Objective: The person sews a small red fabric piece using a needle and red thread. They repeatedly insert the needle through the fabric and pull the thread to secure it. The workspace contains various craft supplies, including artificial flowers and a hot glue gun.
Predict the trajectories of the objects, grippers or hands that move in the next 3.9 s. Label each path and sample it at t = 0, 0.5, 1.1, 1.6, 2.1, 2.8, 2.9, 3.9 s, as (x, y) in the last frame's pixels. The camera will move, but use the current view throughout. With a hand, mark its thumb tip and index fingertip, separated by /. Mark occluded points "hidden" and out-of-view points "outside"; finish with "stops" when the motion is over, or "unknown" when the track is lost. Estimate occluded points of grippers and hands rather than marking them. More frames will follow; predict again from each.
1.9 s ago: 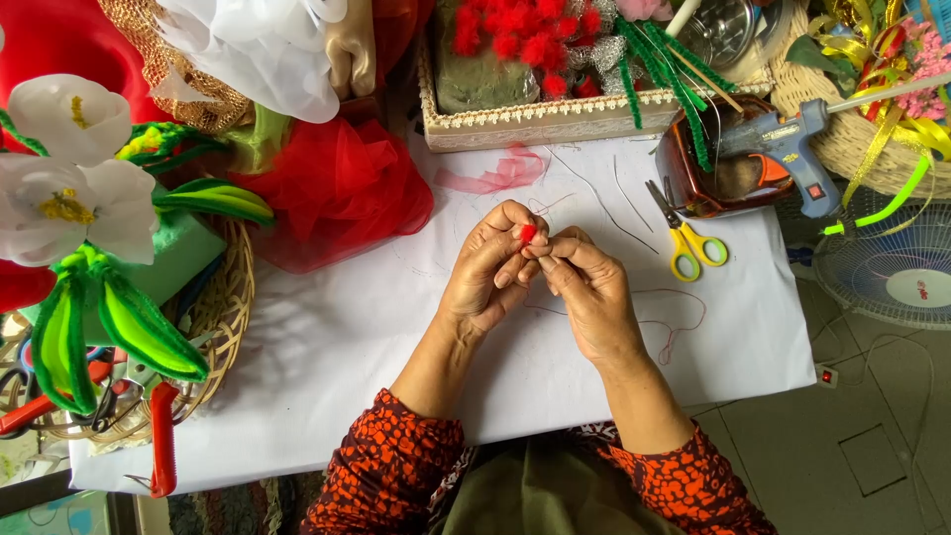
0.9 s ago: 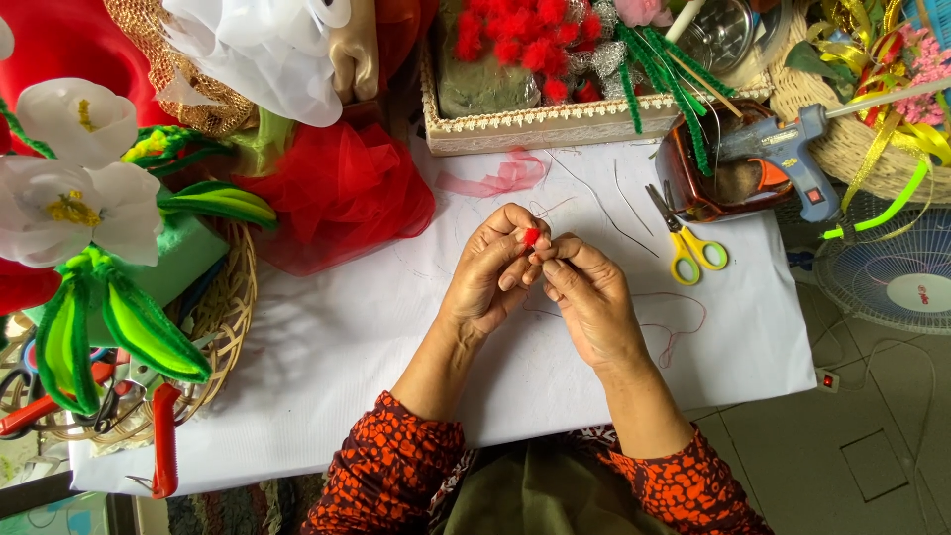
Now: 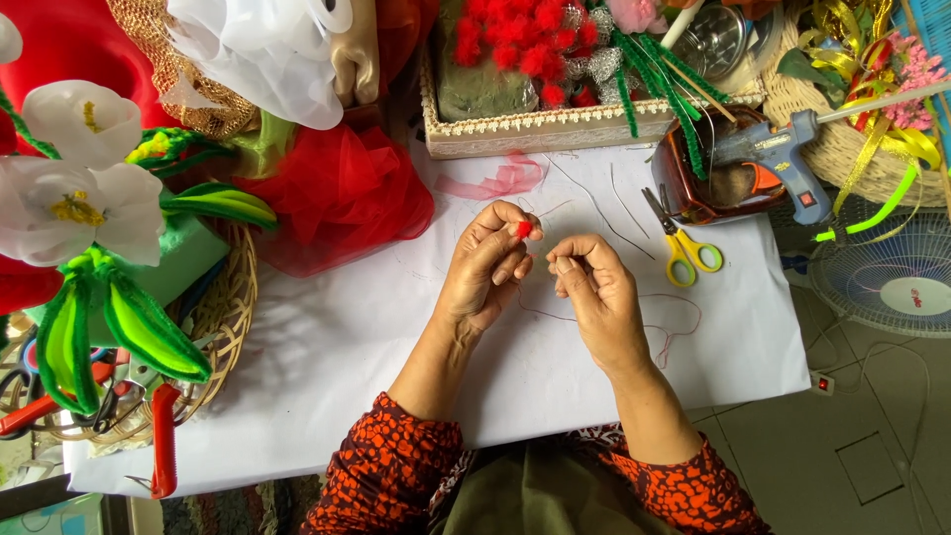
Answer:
small red fabric piece: (525, 229) (536, 234) (542, 236) (550, 242) (552, 247) (544, 246) stops
red thread: (661, 296) (656, 298) (558, 315) (565, 316) (571, 319) (578, 318) stops
left hand: (522, 228)/(522, 222) (532, 229)/(534, 226) (538, 231)/(538, 229) (544, 236)/(547, 237) (547, 241)/(550, 241) (541, 243)/(547, 241) stops
right hand: (563, 260)/(556, 257) (544, 257)/(542, 256) (577, 252)/(573, 252) (578, 246)/(576, 249) (580, 240)/(569, 235) (578, 237)/(574, 240) (582, 230)/(581, 233) (574, 225)/(572, 236)

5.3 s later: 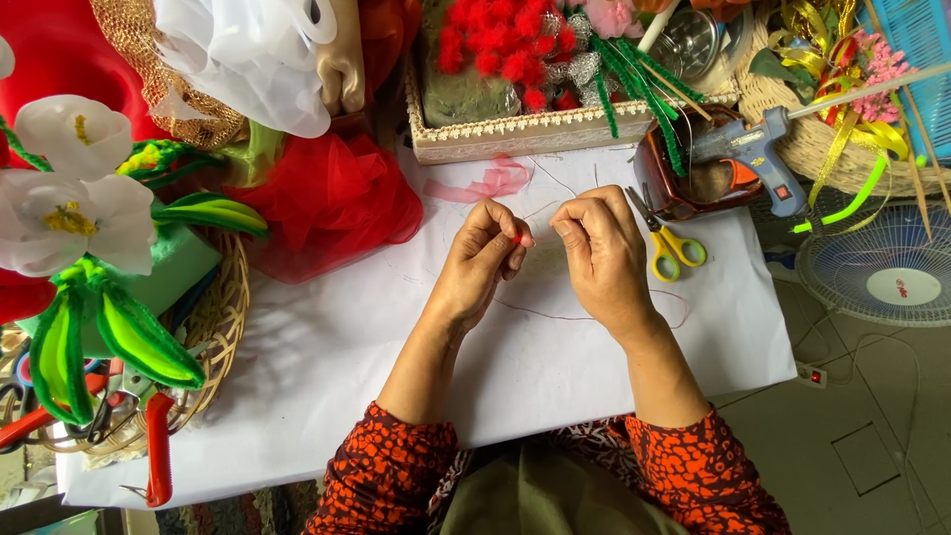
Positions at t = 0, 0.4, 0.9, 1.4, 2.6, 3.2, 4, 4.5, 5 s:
left hand: (516, 231)/(511, 229) (520, 237)/(533, 236) (534, 245)/(538, 245) (537, 246)/(539, 249) (528, 242)/(532, 244) (530, 238)/(533, 243) stops
right hand: (563, 214)/(559, 224) (552, 213)/(552, 223) (546, 218)/(549, 225) (543, 221)/(545, 227) (541, 235)/(526, 236) (546, 234)/(529, 233) (551, 235)/(544, 234) stops

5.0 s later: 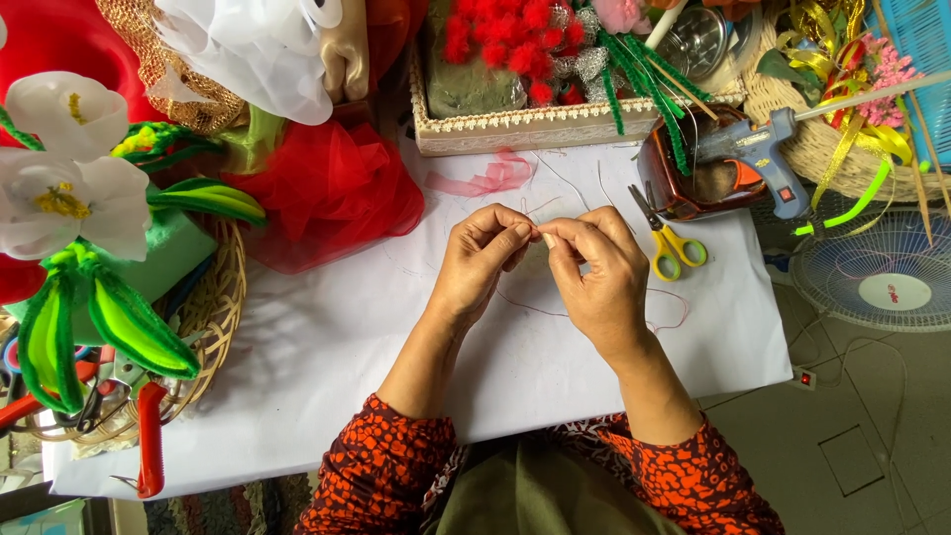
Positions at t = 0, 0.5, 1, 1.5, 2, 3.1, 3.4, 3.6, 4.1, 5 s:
red thread: (556, 314) (541, 310) (537, 310) (541, 311) (552, 314) (555, 314) (552, 314) (549, 313) stops
left hand: (528, 227)/(531, 231) (528, 224)/(531, 228) (533, 227)/(534, 230) (531, 229)/(539, 233) (523, 219)/(542, 212) (533, 225)/(544, 227) (535, 233)/(542, 221) (544, 230)/(544, 221) (528, 217)/(531, 219) (543, 233)/(530, 217)

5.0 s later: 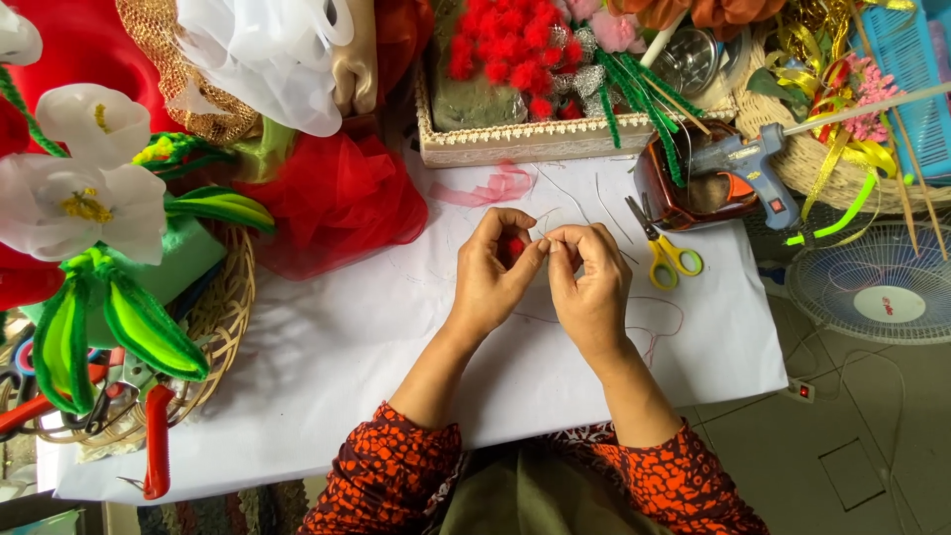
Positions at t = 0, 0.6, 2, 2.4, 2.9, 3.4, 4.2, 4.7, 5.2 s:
left hand: (543, 243)/(531, 228) (530, 239)/(524, 231) (521, 231)/(525, 234) stops
right hand: (557, 237)/(551, 239) (560, 241)/(551, 239) (552, 248)/(545, 249) (547, 238)/(542, 238) (541, 236)/(538, 236) (544, 237)/(539, 237) (539, 237)/(537, 238) stops

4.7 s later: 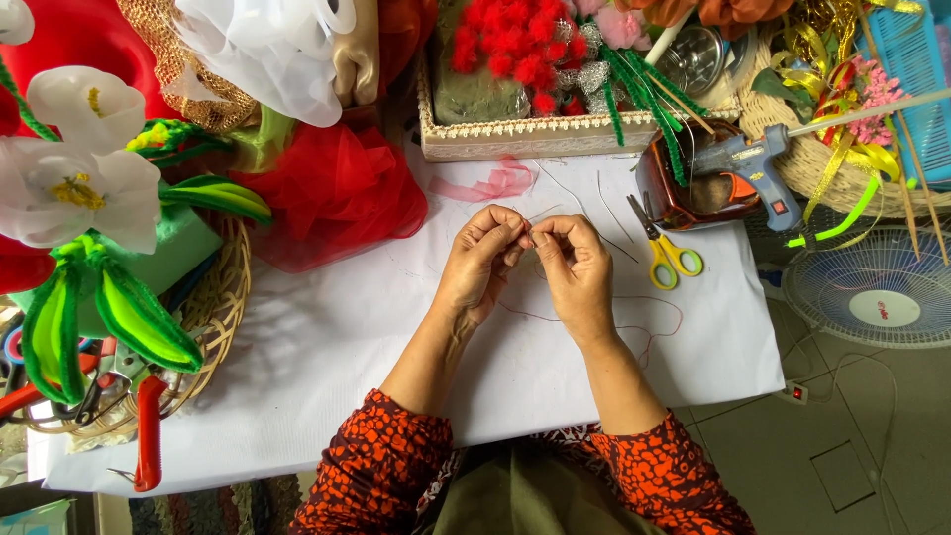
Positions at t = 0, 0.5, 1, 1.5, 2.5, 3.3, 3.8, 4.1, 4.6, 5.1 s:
red thread: (547, 318) (546, 318) (551, 318) (565, 321) (568, 312) (562, 312) stops
right hand: (541, 232)/(536, 232) (536, 232)/(533, 235) (533, 243)/(529, 249) (556, 207)/(548, 198) (550, 197)/(548, 206) (542, 206)/(543, 216) (568, 197)/(565, 175) (542, 215)/(536, 213) stops

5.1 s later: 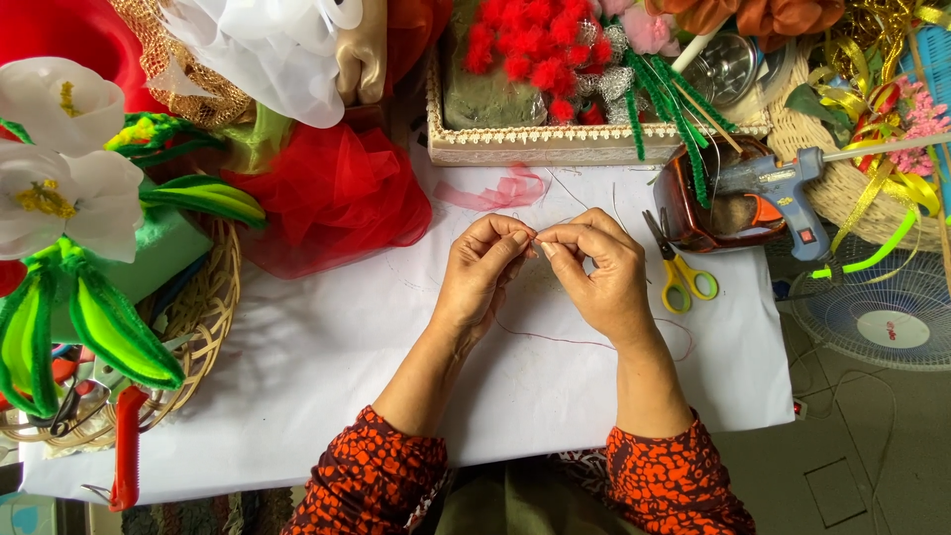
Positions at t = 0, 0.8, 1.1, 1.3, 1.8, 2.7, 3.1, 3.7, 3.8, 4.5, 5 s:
left hand: (525, 234)/(530, 230) (525, 233)/(528, 230) (525, 234)/(526, 230) (522, 234)/(523, 231) (523, 231)/(525, 231) (532, 236)/(531, 237) (516, 226)/(518, 228) (525, 230)/(526, 233) (533, 234)/(535, 237) (544, 249)/(554, 251) (517, 234)/(526, 220)
right hand: (549, 240)/(540, 237) (545, 239)/(537, 236) (545, 239)/(537, 237) (544, 239)/(536, 237) (539, 234)/(534, 235) (552, 231)/(547, 232) (550, 237)/(542, 238) (574, 225)/(554, 217) (562, 225)/(542, 217) (589, 206)/(589, 217) (640, 202)/(621, 192)

